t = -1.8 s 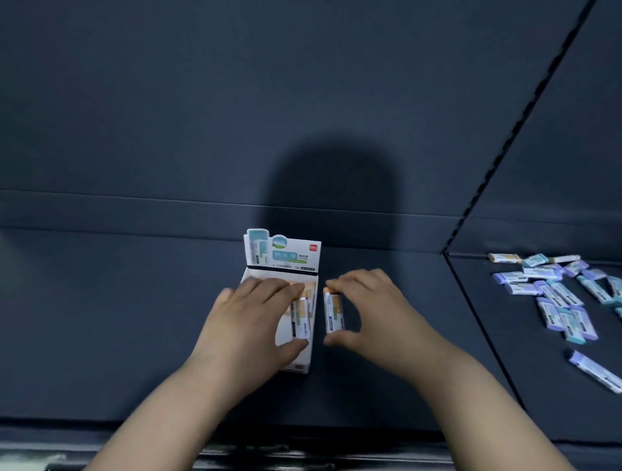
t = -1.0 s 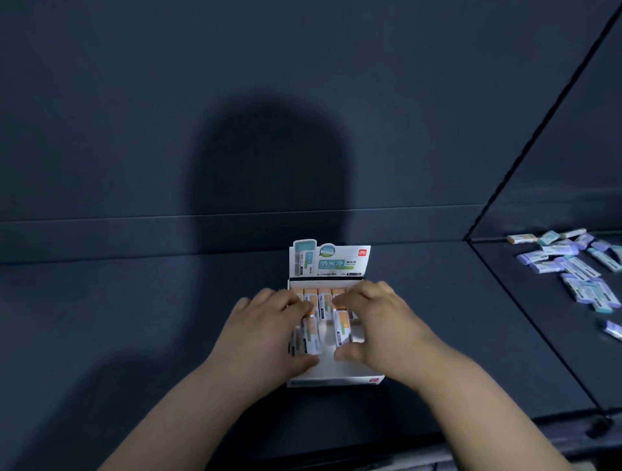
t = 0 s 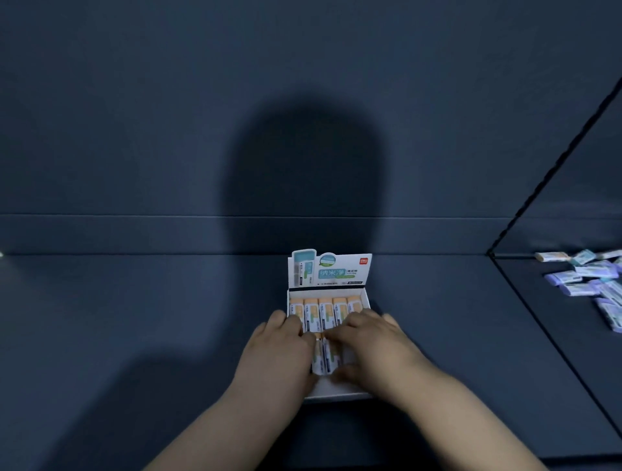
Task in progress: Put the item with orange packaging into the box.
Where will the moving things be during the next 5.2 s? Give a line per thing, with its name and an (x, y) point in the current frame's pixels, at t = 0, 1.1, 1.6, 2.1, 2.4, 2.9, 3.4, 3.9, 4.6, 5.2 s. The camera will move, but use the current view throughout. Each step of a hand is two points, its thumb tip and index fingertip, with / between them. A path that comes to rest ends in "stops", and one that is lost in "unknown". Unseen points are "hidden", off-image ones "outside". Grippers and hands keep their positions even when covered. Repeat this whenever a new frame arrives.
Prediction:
left hand: (321, 351)/(317, 324) (458, 414)/(445, 351) outside outside outside outside outside outside outside outside/(606, 263)
right hand: (326, 363)/(313, 320) (450, 412)/(445, 342) outside outside outside outside outside outside outside (566, 254)/(545, 247)

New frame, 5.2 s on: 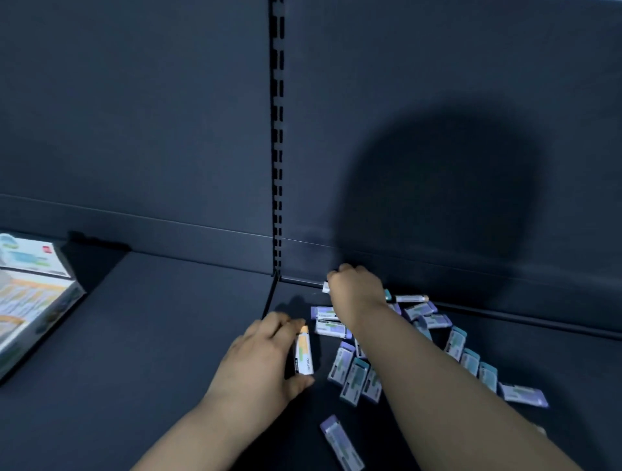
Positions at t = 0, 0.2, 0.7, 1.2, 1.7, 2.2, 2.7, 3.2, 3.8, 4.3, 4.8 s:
orange-wrapped eraser: (303, 351) (295, 353) (281, 377) (277, 381) (286, 429) (184, 446) outside outside outside (2, 339) (21, 341)
orange-wrapped eraser: (328, 287) (319, 287) (301, 357) (295, 378) (306, 438) (186, 457) outside outside outside outside outside
left hand: (323, 363)/(312, 299) (311, 367)/(304, 303) (293, 400)/(294, 327) (292, 393)/(306, 341) outside/(295, 413) outside/(200, 420) outside outside outside/(13, 292) outside/(40, 296) (1, 343)/(30, 318)
right hand: (346, 288)/(335, 277) (332, 287)/(323, 281) (315, 365)/(296, 349) (288, 396)/(295, 344) (294, 461)/(302, 391) outside/(193, 407) outside outside outside/(29, 302) (10, 344)/(37, 307) (7, 344)/(29, 309)

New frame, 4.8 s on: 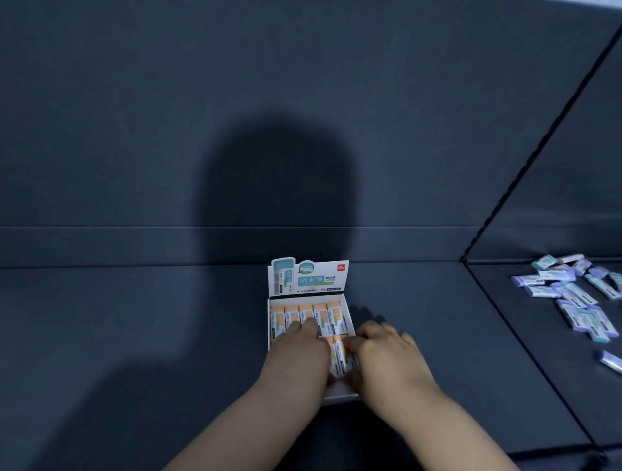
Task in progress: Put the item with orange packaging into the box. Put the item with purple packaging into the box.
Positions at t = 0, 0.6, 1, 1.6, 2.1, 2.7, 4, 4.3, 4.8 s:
orange-wrapped eraser: (570, 258) (570, 258) (570, 258) (570, 258) (570, 258) (570, 258) (570, 258) (557, 261) outside
left hand: (329, 362)/(320, 338) (390, 374)/(391, 339) (589, 430)/(569, 372) outside outside outside outside/(615, 314) outside outside/(621, 300)
right hand: (350, 359)/(335, 327) (407, 379)/(410, 348) (616, 452)/(605, 409) outside outside outside (601, 263)/(572, 252) (588, 261)/(568, 256) outside

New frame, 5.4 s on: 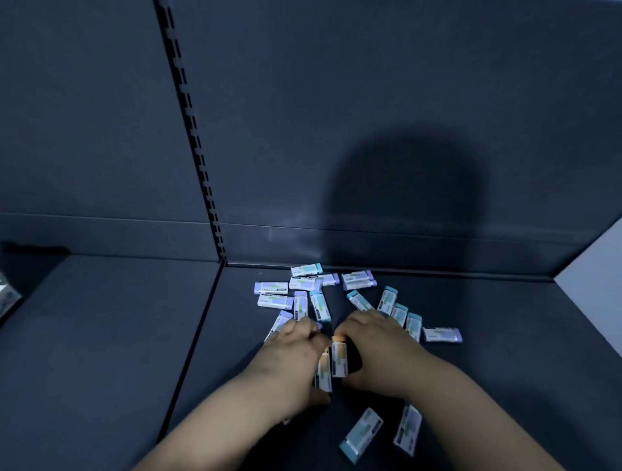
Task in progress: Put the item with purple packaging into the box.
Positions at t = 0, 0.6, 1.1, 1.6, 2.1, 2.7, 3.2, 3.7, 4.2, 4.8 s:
orange-wrapped eraser: (324, 371) (260, 392) (175, 445) outside outside outside outside outside outside outside
orange-wrapped eraser: (339, 356) (275, 390) (184, 449) outside outside outside outside outside outside outside
left hand: (334, 389)/(337, 330) (259, 418)/(271, 362) outside/(173, 418) outside outside outside outside outside outside outside
right hand: (339, 375)/(330, 332) (269, 408)/(269, 351) outside/(163, 411) outside outside outside outside outside outside outside

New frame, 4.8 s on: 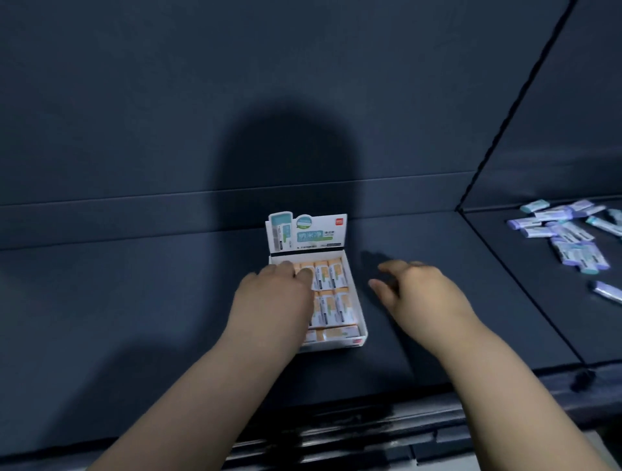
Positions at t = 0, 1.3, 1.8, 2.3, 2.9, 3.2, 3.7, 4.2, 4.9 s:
purple-wrapped eraser: (565, 251) (565, 251) (565, 251) (574, 255) (570, 260) (584, 260) (601, 260) outside (574, 327)
purple-wrapped eraser: (597, 256) (597, 256) (597, 256) (602, 253) (621, 248) outside outside outside (581, 321)
left hand: (307, 288)/(308, 267) (583, 261)/(573, 240) (577, 246)/(578, 223) (593, 267)/(564, 232) (581, 268)/(552, 229) (591, 270)/(562, 229) (602, 272)/(572, 232) outside/(599, 260) (555, 345)/(524, 294)
right hand: (370, 273)/(378, 256) outside/(621, 260) outside/(604, 233) (608, 266)/(581, 236) (618, 265)/(599, 234) outside/(607, 227) outside/(593, 241) outside/(601, 246) (558, 339)/(525, 287)

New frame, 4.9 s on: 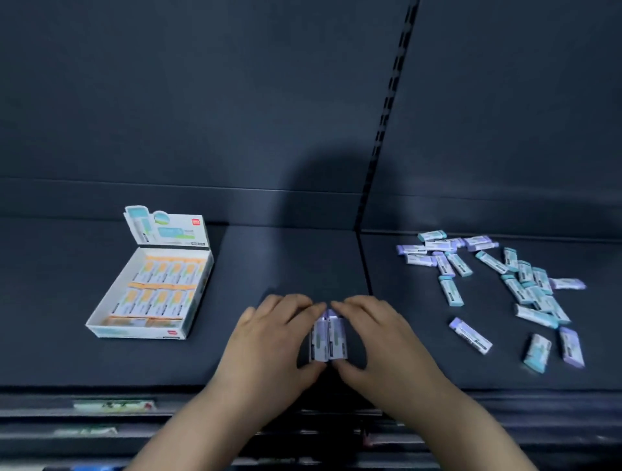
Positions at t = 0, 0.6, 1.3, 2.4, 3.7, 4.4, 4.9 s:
purple-wrapped eraser: (319, 338) (296, 312) (105, 257) (108, 251) (164, 272) hidden hidden
purple-wrapped eraser: (337, 335) (318, 306) (159, 264) stops
purple-wrapped eraser: (470, 335) (470, 335) (470, 335) (470, 335) (470, 335) (456, 326) (443, 323)
left hand: (324, 357)/(324, 307) (303, 341)/(301, 292) (126, 296)/(136, 252) (133, 270)/(149, 260) (403, 354)/(403, 306) (392, 311)/(393, 283) (431, 310)/(433, 286)
right hand: (334, 353)/(327, 301) (311, 325)/(305, 273) (142, 276)/(159, 230) (147, 273)/(159, 254) (412, 364)/(407, 327) (452, 332)/(457, 327) (450, 324)/(450, 321)

